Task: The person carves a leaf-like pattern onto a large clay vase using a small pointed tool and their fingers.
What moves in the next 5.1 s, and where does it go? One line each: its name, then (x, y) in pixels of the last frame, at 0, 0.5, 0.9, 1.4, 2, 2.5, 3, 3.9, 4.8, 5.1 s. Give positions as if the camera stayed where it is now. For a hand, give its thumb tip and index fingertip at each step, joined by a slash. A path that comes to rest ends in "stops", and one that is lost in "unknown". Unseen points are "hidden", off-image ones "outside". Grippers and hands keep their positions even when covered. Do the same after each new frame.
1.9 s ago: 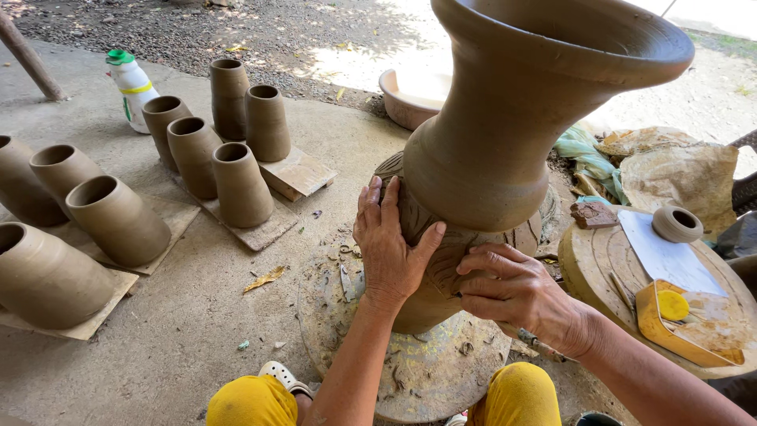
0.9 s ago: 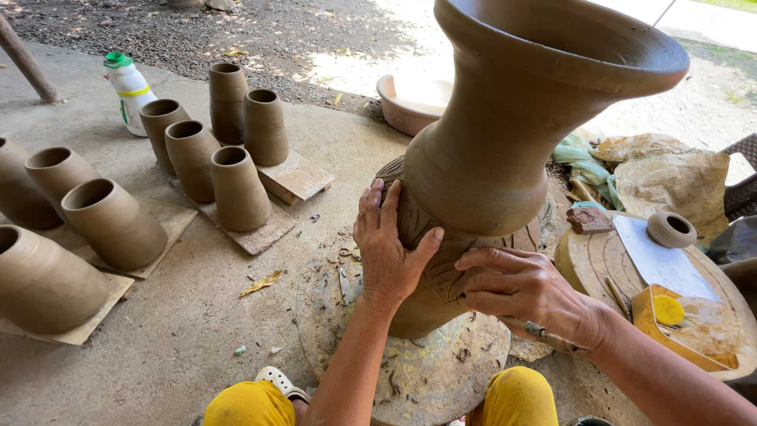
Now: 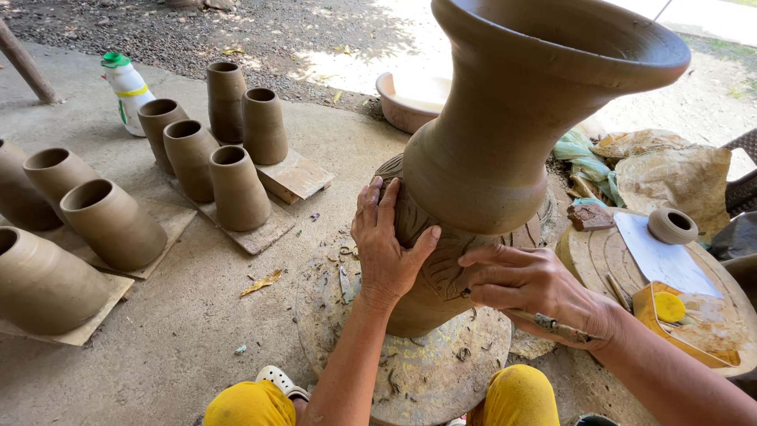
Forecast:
small pointed carving tool: (541, 321) (531, 321) (544, 305) (536, 313) (548, 299) (539, 290) (569, 279) (538, 278) (561, 286) (551, 293)
left hand: (439, 227)/(392, 181) (438, 227)/(393, 181) (437, 226)/(392, 181) (436, 227)/(393, 182) (435, 227)/(393, 182) (435, 227)/(393, 181) (436, 229)/(386, 185) (444, 246)/(392, 201) (447, 236)/(386, 201) (442, 234)/(387, 198)
right hand: (490, 299)/(478, 293) (484, 307)/(475, 293) (494, 298)/(482, 288) (491, 293)/(479, 289) (496, 292)/(488, 286) (511, 291)/(485, 269) (493, 280)/(495, 275) (511, 276)/(483, 258) (500, 289)/(492, 277) (520, 291)/(489, 269)

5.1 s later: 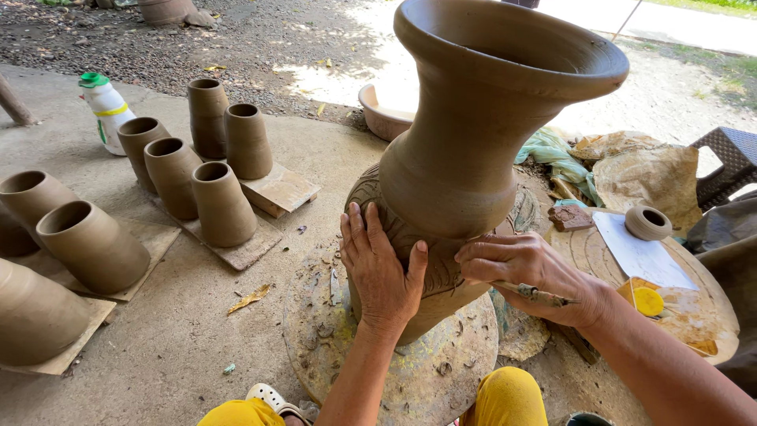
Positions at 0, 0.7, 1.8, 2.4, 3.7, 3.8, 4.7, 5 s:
small pointed carving tool: (528, 292) (512, 280) (544, 264) (520, 283) (579, 338) (580, 333) (533, 344) (545, 342)
left hand: (423, 240)/(370, 207) (425, 243)/(372, 209) (425, 243)/(372, 208) (424, 241)/(373, 206) (438, 256)/(355, 214) (450, 246)/(363, 202) (453, 246)/(372, 189) (451, 245)/(373, 189)
right hand: (499, 291)/(469, 271) (483, 270)/(465, 260) (474, 265)/(472, 261) (494, 267)/(468, 254) (503, 314)/(504, 306) (503, 312)/(504, 305) (470, 313)/(471, 306) (481, 324)/(473, 309)

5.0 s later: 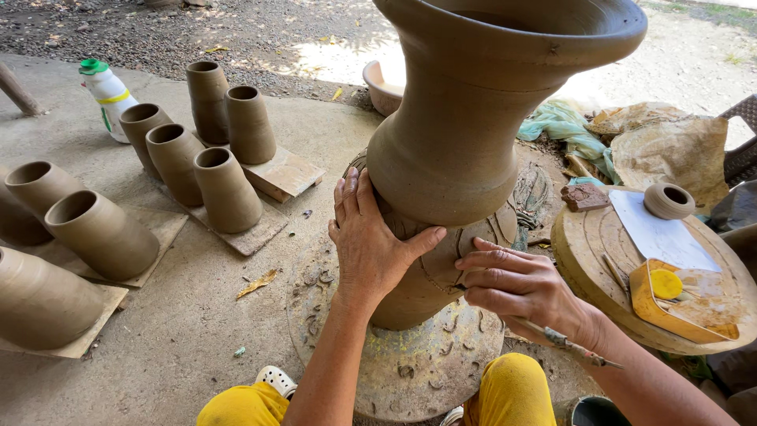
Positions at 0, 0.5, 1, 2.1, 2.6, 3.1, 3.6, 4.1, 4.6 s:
small pointed carving tool: (544, 333) (546, 325) (539, 322) (537, 304) (558, 286) (539, 284) (551, 278) (539, 290) (530, 376)
left hand: (446, 231)/(364, 173) (447, 232)/(366, 171) (446, 232)/(363, 171) (448, 231)/(365, 173) (445, 228)/(365, 173) (445, 228)/(367, 172) (437, 225)/(367, 174) (435, 229)/(369, 173) (441, 324)/(439, 296)
right hand: (476, 313)/(468, 298) (474, 292)/(472, 289) (464, 298)/(464, 289) (462, 276)/(461, 270) (476, 259)/(478, 259) (462, 260)/(465, 255) (473, 249)/(479, 245) (468, 242)/(474, 240) (443, 336)/(447, 330)

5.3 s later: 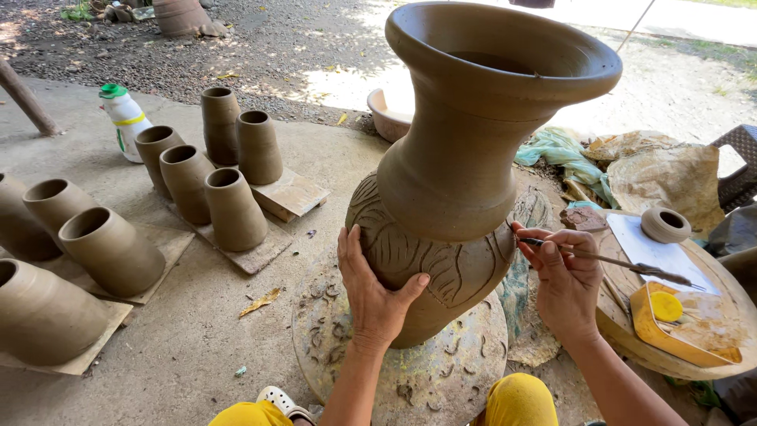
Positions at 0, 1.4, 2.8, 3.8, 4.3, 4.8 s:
small pointed carving tool: (609, 262) (467, 325) (481, 306) (490, 297) (483, 282) (499, 286)
left hand: (429, 276)/(352, 226) (435, 244)/(373, 184) stops
right hand: (549, 242)/(552, 237) (431, 317)/(422, 300) (446, 304)/(434, 297) (453, 294)/(442, 288) (460, 279)/(433, 267) (454, 290)/(448, 281)

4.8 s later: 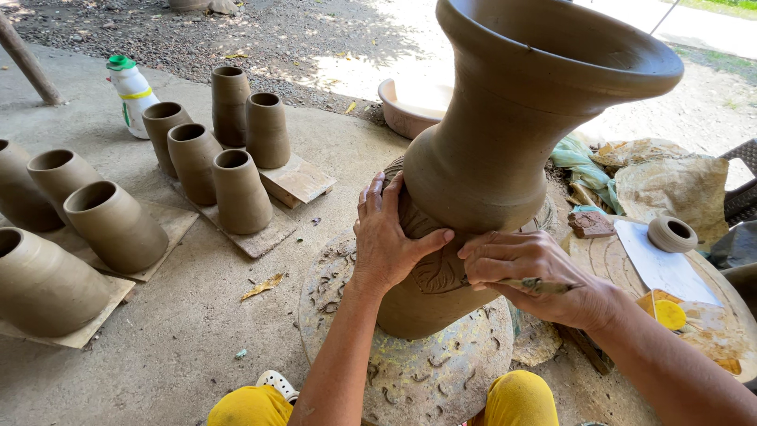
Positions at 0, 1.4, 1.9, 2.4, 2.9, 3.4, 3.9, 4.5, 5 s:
small pointed carving tool: (529, 284) (531, 270) (519, 266) (550, 253) (539, 261) (591, 276) (596, 387) (597, 327) (576, 348)
round clay-stained pottery turntable: (406, 337) (406, 337) (406, 337) (406, 337) (406, 337) (406, 337) (406, 337) (424, 331) (430, 331)
left hand: (457, 236)/(397, 175) (452, 231)/(399, 174) (453, 231)/(399, 173) (453, 231)/(400, 172) (453, 232)/(399, 174) (446, 233)/(397, 173) (493, 356)/(482, 336) (479, 248)/(388, 172) (473, 248)/(389, 175)
right hand: (480, 285)/(475, 276) (490, 274)/(479, 262) (495, 269)/(473, 248) (494, 263)/(495, 262) (496, 250)/(487, 245) (509, 276)/(515, 277) (515, 360)/(523, 355) (527, 307)/(527, 299) (512, 315)/(510, 307)

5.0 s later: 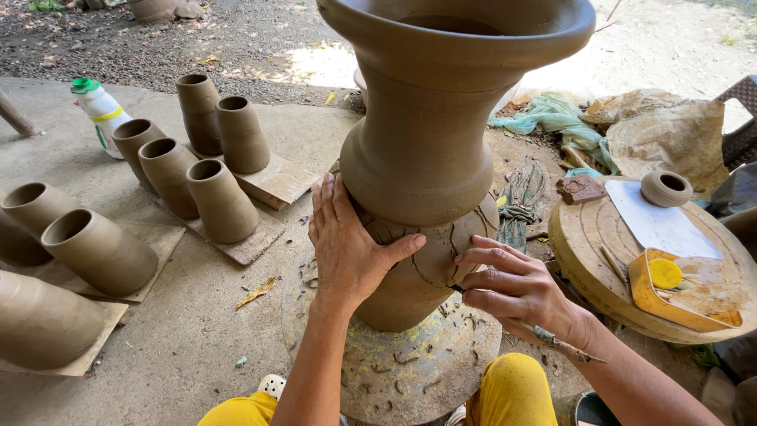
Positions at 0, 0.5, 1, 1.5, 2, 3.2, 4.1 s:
small pointed carving tool: (535, 331) (536, 333) (539, 326) (523, 320) (561, 296) (532, 298) (545, 279)
right hand: (472, 303)/(467, 296) (467, 307)/(464, 298) (474, 290)/(467, 288) (460, 289)/(458, 290) (470, 279)/(472, 276) (450, 284)/(452, 279) (461, 258)/(464, 255)

